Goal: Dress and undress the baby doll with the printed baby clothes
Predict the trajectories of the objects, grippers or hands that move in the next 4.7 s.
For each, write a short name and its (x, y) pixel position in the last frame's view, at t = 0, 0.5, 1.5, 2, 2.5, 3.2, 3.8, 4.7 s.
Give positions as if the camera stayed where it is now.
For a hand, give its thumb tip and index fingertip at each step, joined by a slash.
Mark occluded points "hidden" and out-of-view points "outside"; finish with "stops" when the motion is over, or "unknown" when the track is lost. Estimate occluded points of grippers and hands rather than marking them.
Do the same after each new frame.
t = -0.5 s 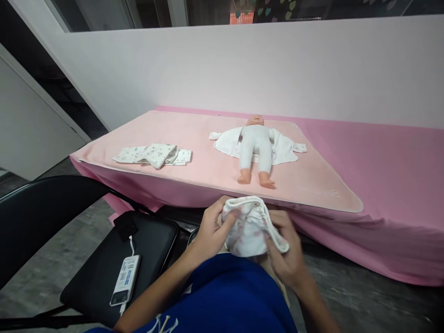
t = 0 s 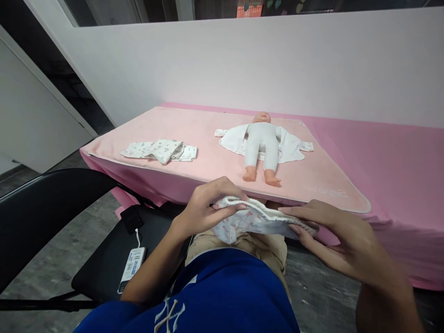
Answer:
white baby pants with pink print: (253, 220) (270, 225) (285, 197) (276, 215) (297, 218) (271, 208) (264, 223) (258, 242)
left hand: (243, 208)/(249, 198) (251, 196)/(252, 190) (272, 184)/(250, 172) (281, 160)/(239, 160) (285, 161)/(269, 166) (274, 183)/(268, 181) (260, 202)/(259, 193) (248, 204)/(248, 194)
right hand: (295, 229)/(281, 213) (305, 242)/(310, 246) (299, 189)/(298, 193) (284, 204)/(292, 204) (276, 215)/(262, 190) (261, 208)/(257, 199) (261, 223)/(247, 197) (260, 265)/(242, 229)

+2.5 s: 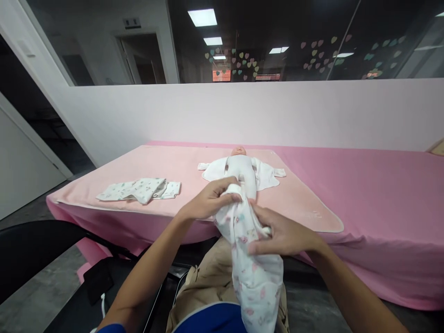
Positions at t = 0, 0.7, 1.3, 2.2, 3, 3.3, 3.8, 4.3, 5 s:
white baby pants with pink print: (251, 254) (240, 248) (235, 260) (232, 275) (231, 254) (243, 258) (254, 229) (244, 193) (236, 209)
left hand: (246, 197)/(238, 201) (246, 215)/(242, 213) (235, 238)/(236, 227) (221, 242)/(225, 230) (215, 272)/(230, 233) (232, 274)/(239, 233) (245, 222)/(253, 209) (233, 185)/(232, 178) (231, 201)/(232, 207)
right hand: (248, 250)/(237, 224) (238, 243)/(236, 234) (238, 262)/(225, 233) (236, 315)/(220, 272) (235, 281)/(223, 249) (238, 266)/(234, 234) (253, 222)/(249, 211) (240, 180)/(240, 182) (238, 201)/(235, 199)

